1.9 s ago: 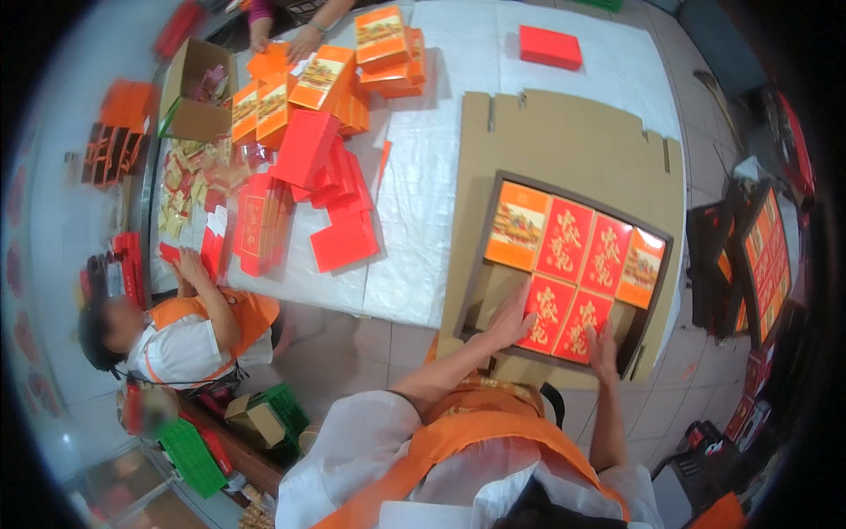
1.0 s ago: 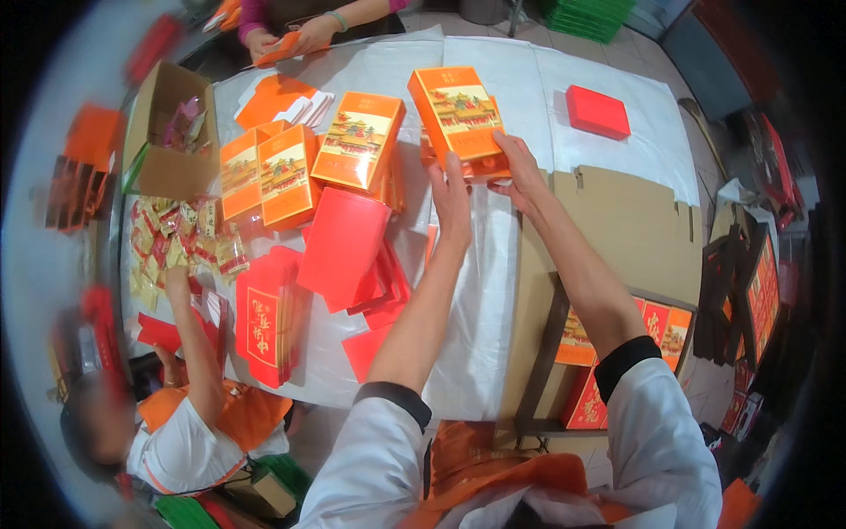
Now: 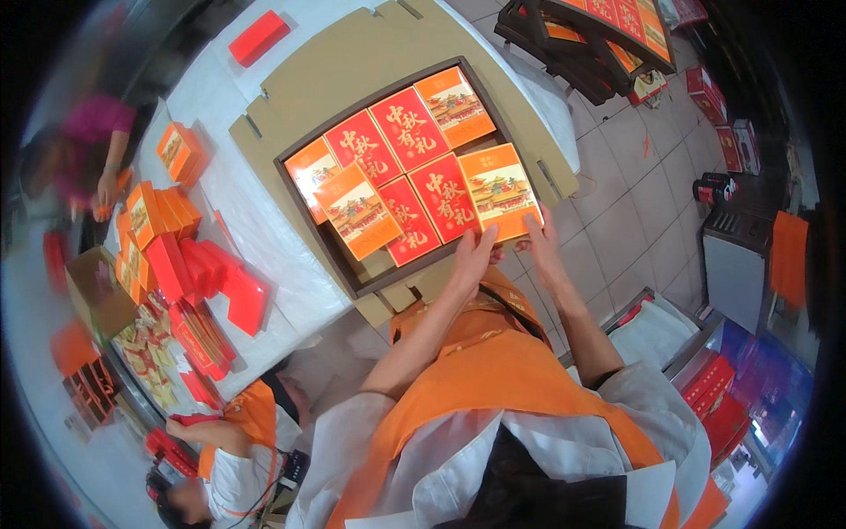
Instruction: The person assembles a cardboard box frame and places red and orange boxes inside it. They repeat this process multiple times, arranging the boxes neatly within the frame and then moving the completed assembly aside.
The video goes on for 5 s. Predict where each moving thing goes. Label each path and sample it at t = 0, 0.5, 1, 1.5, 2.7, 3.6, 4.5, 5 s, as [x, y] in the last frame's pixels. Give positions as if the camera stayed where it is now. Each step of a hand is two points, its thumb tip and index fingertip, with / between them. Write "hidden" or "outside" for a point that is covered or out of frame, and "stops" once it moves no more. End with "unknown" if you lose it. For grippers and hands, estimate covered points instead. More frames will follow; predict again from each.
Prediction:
brown tray of gift boxes: [407, 175] [407, 175] [407, 175] [407, 175] [407, 175] [426, 156] [604, 2] [629, 3]
orange box with palace picture: [500, 193] [494, 174] [491, 174] [484, 178] [484, 178] [520, 169] [645, 46] [652, 37]
orange box with palace picture: [358, 212] [358, 212] [358, 212] [358, 261] [359, 241] [359, 244] outside outside
cardboard sheet folding into a tray: [357, 79] [357, 79] [357, 79] [357, 79] [357, 79] [357, 79] [357, 79] [395, 150]
left hand: [489, 226]/[491, 229] [498, 205]/[489, 215] [438, 214]/[417, 200] [359, 277]/[342, 265] [364, 271]/[336, 242] [336, 265]/[311, 253] [452, 110]/[431, 110] [331, 234]/[311, 251]
right hand: [523, 212]/[526, 201] [518, 205]/[530, 172] [507, 186]/[515, 156] [393, 265]/[396, 237] [393, 253]/[393, 224] [535, 180]/[531, 165] [655, 63]/[646, 66] [511, 107]/[528, 94]

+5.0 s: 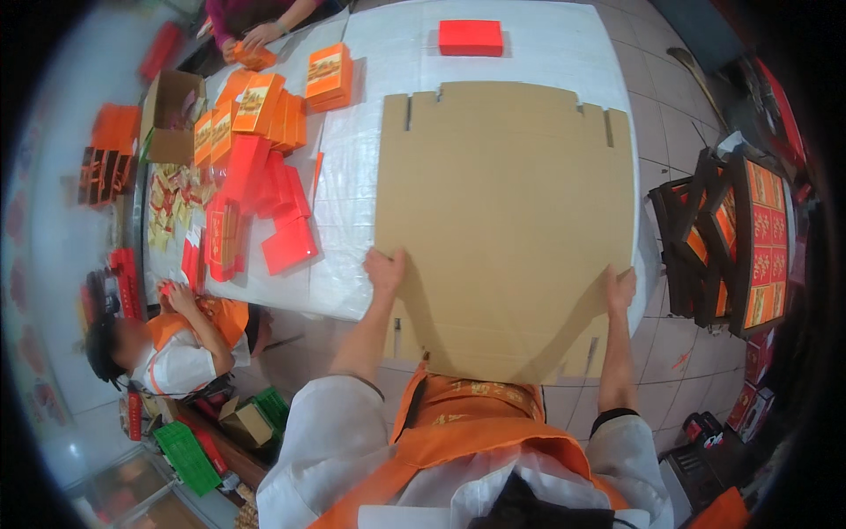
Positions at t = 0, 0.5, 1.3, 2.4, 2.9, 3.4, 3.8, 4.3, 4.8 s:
cardboard sheet folding into a tray: [502, 231] [499, 248] [494, 259] [507, 290] [498, 306] [511, 306] [511, 307] [501, 298] [500, 290]
left hand: [399, 253]/[372, 249] [385, 267]/[388, 259] [431, 284]/[413, 270] [405, 361]/[432, 334] [402, 358]/[423, 345] [455, 358]/[449, 358] [453, 360]/[461, 354] [499, 362]/[533, 366] [502, 359]/[537, 364]
right hand: [613, 269]/[633, 268] [637, 291]/[636, 283] [567, 291]/[595, 269] [595, 290]/[615, 264] [600, 284]/[618, 258] [595, 351]/[587, 336] [593, 377]/[584, 360] [563, 369]/[570, 366] [558, 368]/[565, 361]

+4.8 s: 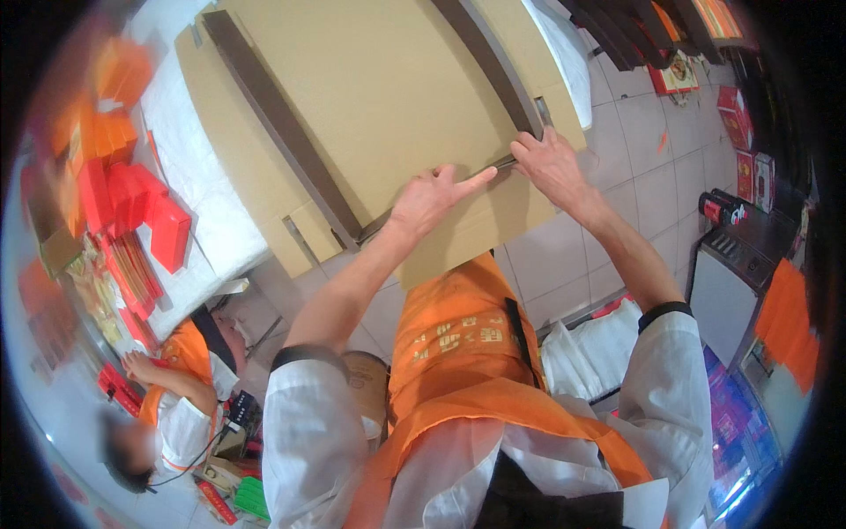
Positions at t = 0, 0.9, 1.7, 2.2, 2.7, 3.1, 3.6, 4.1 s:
cardboard sheet folding into a tray: [383, 112] [372, 86] [385, 107] [387, 101] [382, 109] [394, 111] [382, 90] [358, 88]
left hand: [442, 192]/[489, 172] [449, 166]/[456, 147] [452, 212]/[441, 164] [476, 188]/[473, 179] [445, 222]/[438, 192] [454, 208]/[433, 200] [391, 243]/[372, 233] [362, 233]/[351, 206]
right hand: [520, 165]/[523, 150] [517, 174]/[492, 152] [510, 186]/[483, 143] [507, 178]/[482, 145] [508, 183]/[493, 153] [492, 191]/[488, 170] [512, 168]/[510, 156] [498, 149]/[484, 120]

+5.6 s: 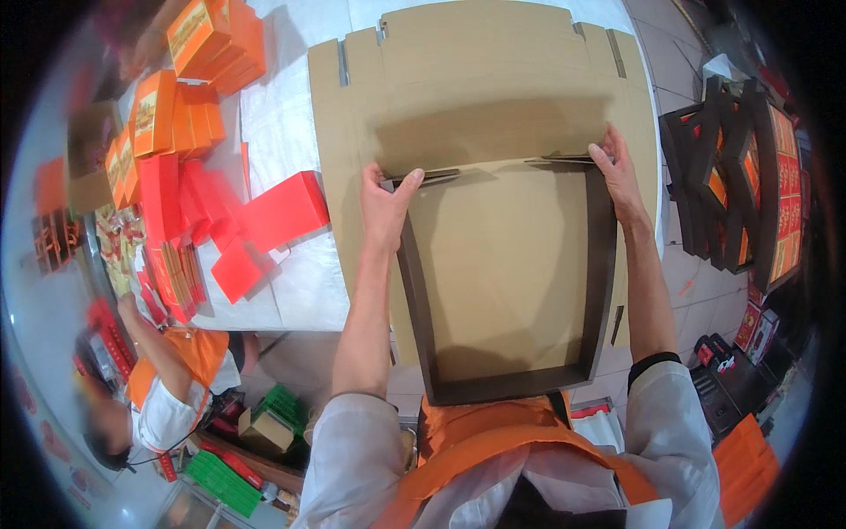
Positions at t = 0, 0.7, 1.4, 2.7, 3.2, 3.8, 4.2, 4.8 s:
cardboard sheet folding into a tray: [505, 271] [504, 281] [501, 276] [489, 213] [499, 213] stops
red box with gold lettering: [284, 212] [284, 212] [284, 212] [284, 212] [271, 210] [509, 209] [572, 187] [504, 207]
red box with gold lettering: [238, 271] [238, 271] [238, 271] [238, 271] [237, 295] [242, 318] [310, 297] [390, 285]
left hand: [419, 174]/[393, 163] [411, 227]/[415, 190] [399, 179]/[404, 171] [291, 303]/[255, 275] [263, 316]/[214, 295] [276, 324]/[249, 305] [348, 330]/[314, 294] [420, 327]/[357, 281]
right hand: [595, 144]/[595, 134] [589, 194]/[578, 154] [599, 161]/[591, 144] [415, 193]/[380, 144] [285, 243]/[268, 176] [494, 234]/[515, 189] [610, 214]/[619, 197] [526, 220]/[494, 198]

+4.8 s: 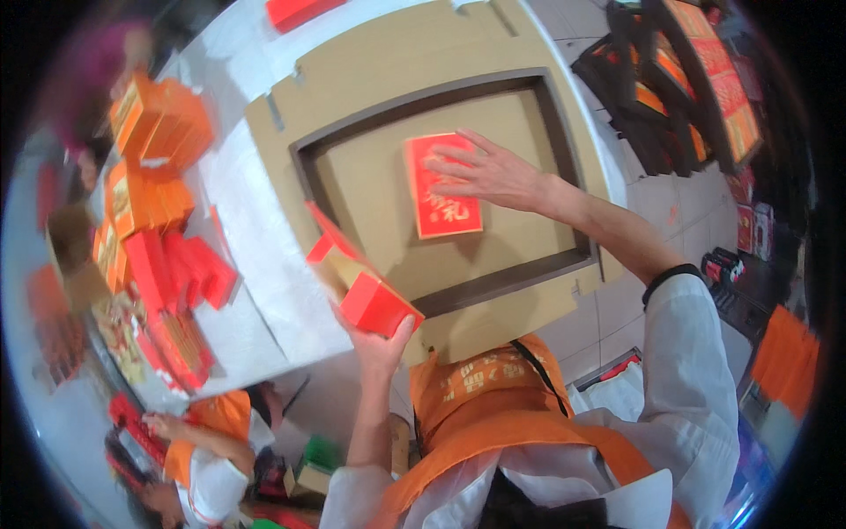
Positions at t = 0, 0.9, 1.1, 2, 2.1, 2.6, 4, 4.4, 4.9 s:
red box with gold lettering: [444, 185] [426, 185] [426, 185] [426, 185] [426, 185] [426, 185] [479, 135] [471, 137] [471, 137]
red box with gold lettering: [368, 288] [425, 456] [395, 476] [393, 488] [398, 486] [417, 426] [415, 151] [406, 152] [406, 152]
left hand: [408, 319]/[340, 296] [385, 405]/[387, 390] [357, 428]/[357, 422] [369, 447]/[371, 436] [369, 445]/[375, 438] [389, 414]/[414, 371] [426, 180]/[409, 146] [178, 271]/[155, 276] [167, 298]/[177, 279]
right hand: [470, 191]/[430, 180] [453, 416]/[454, 369] [452, 428]/[443, 406] [432, 445]/[415, 441] [435, 442]/[420, 440] [464, 358]/[449, 365] [473, 151]/[478, 120] [321, 165]/[328, 135] [170, 254]/[181, 245]

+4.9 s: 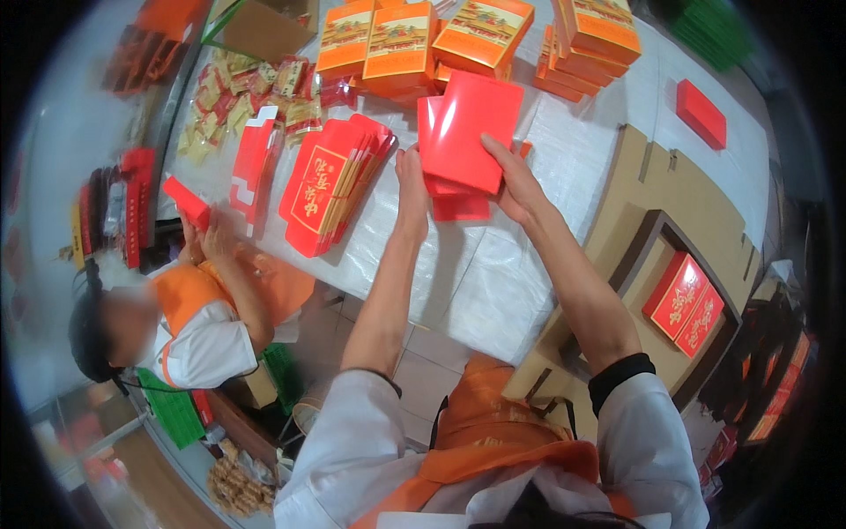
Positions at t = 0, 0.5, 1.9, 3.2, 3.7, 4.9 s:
red box with gold lettering: [473, 130] [599, 329] [685, 417] [668, 393] [656, 370] [675, 379]
red box with gold lettering: [434, 139] [557, 336] [645, 362] [645, 370] [636, 358] [649, 359]
left hand: [413, 153]/[426, 146] [540, 300]/[546, 275] [625, 358]/[617, 340] [623, 340]/[611, 312] [614, 335]/[595, 324] [559, 19]/[538, 16]
right hand: [488, 135]/[480, 132] [609, 334]/[586, 315] [676, 415]/[679, 398] [665, 390]/[667, 373] [652, 366]/[662, 357] [718, 171]/[710, 152]

